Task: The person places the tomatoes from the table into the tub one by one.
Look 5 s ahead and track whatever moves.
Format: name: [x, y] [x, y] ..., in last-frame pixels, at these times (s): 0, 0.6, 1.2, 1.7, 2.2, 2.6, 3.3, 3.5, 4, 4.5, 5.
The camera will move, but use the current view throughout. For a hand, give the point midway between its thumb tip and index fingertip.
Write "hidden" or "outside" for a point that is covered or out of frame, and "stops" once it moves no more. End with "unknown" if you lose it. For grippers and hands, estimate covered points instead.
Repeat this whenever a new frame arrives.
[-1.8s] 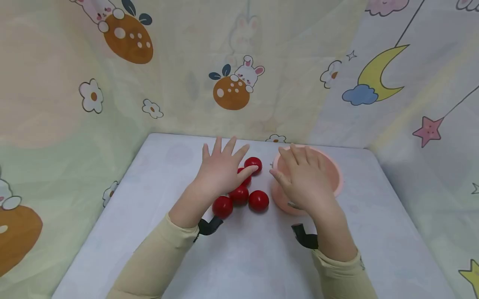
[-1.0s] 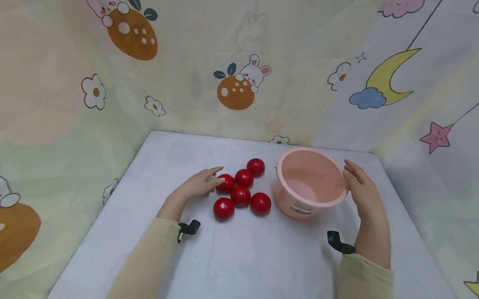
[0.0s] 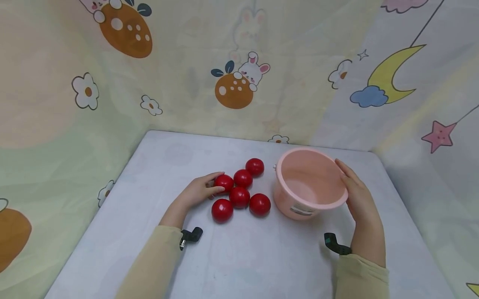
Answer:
red tomato: [224, 184] [224, 184] [231, 163] [278, 146] [321, 162] [329, 173] [321, 186] [304, 189] stops
left hand: [226, 182] [226, 182] [232, 161] [277, 142] [324, 161] [333, 176] [328, 186] [327, 186] [333, 184] [299, 137] [254, 159]

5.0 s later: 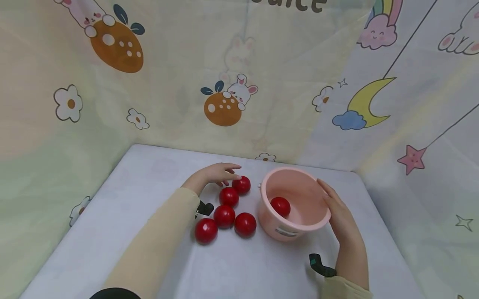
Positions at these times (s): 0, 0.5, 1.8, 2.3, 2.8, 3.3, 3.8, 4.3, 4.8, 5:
red tomato: [241, 185] [243, 184] [242, 184] [247, 170] [271, 153] [302, 175] [309, 195] [307, 205] [299, 210] [297, 212]
left hand: [242, 175] [244, 182] [244, 180] [249, 167] [274, 148] [308, 170] [316, 193] [314, 201] [312, 204] [312, 204]

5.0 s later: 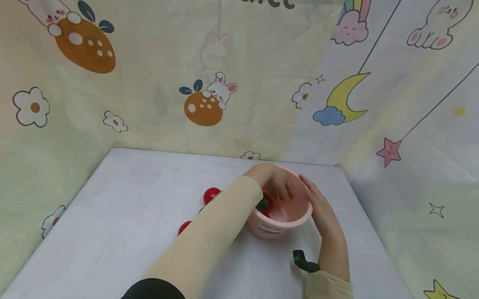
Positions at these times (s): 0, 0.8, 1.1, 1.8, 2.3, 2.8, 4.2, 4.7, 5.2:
red tomato: [280, 209] [271, 217] stops
red tomato: [211, 194] [211, 194] [211, 194] [211, 194] [209, 199] [210, 199] [212, 189] [220, 170] [248, 160]
left hand: [294, 201] [287, 175] [258, 163] [215, 185] [214, 193] [215, 195] [215, 185] [224, 165] [253, 155]

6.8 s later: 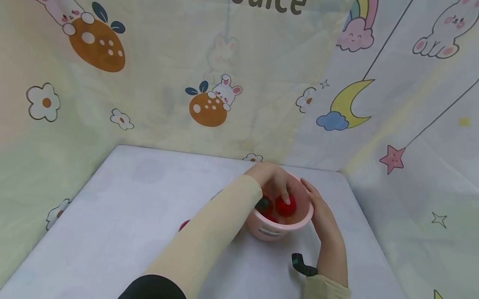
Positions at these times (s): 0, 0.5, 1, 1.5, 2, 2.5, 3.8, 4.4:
red tomato: [183, 224] [183, 224] [183, 224] [183, 224] [183, 224] [181, 235] [184, 235] [189, 218]
left hand: [294, 203] [295, 202] [293, 178] [234, 172] [189, 219] [187, 229] [188, 231] [192, 213]

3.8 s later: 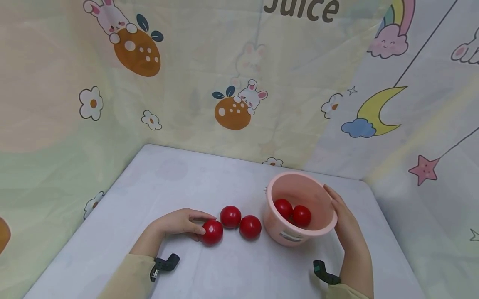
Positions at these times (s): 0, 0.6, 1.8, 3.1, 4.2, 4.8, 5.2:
red tomato: [212, 232] [217, 215] [282, 178] [313, 205] [305, 223] stops
left hand: [211, 229] [216, 212] [285, 174] [319, 203] [322, 202] [308, 173] [268, 169]

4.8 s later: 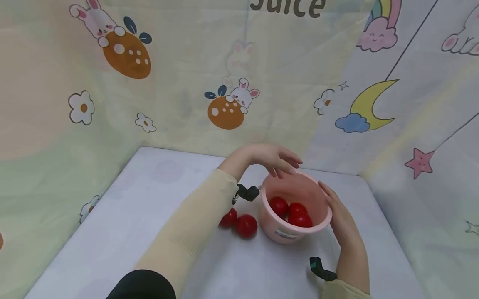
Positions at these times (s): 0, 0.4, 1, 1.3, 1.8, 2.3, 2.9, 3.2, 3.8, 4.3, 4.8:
red tomato: [229, 218] [229, 218] [229, 218] [225, 217] [225, 217] [225, 217] [225, 217] [225, 206] [234, 178] [261, 170] [290, 172]
left hand: [300, 170] [261, 167] [224, 208] [224, 211] [226, 213] [226, 213] [225, 212] [225, 202] [236, 174] [264, 165] [294, 169]

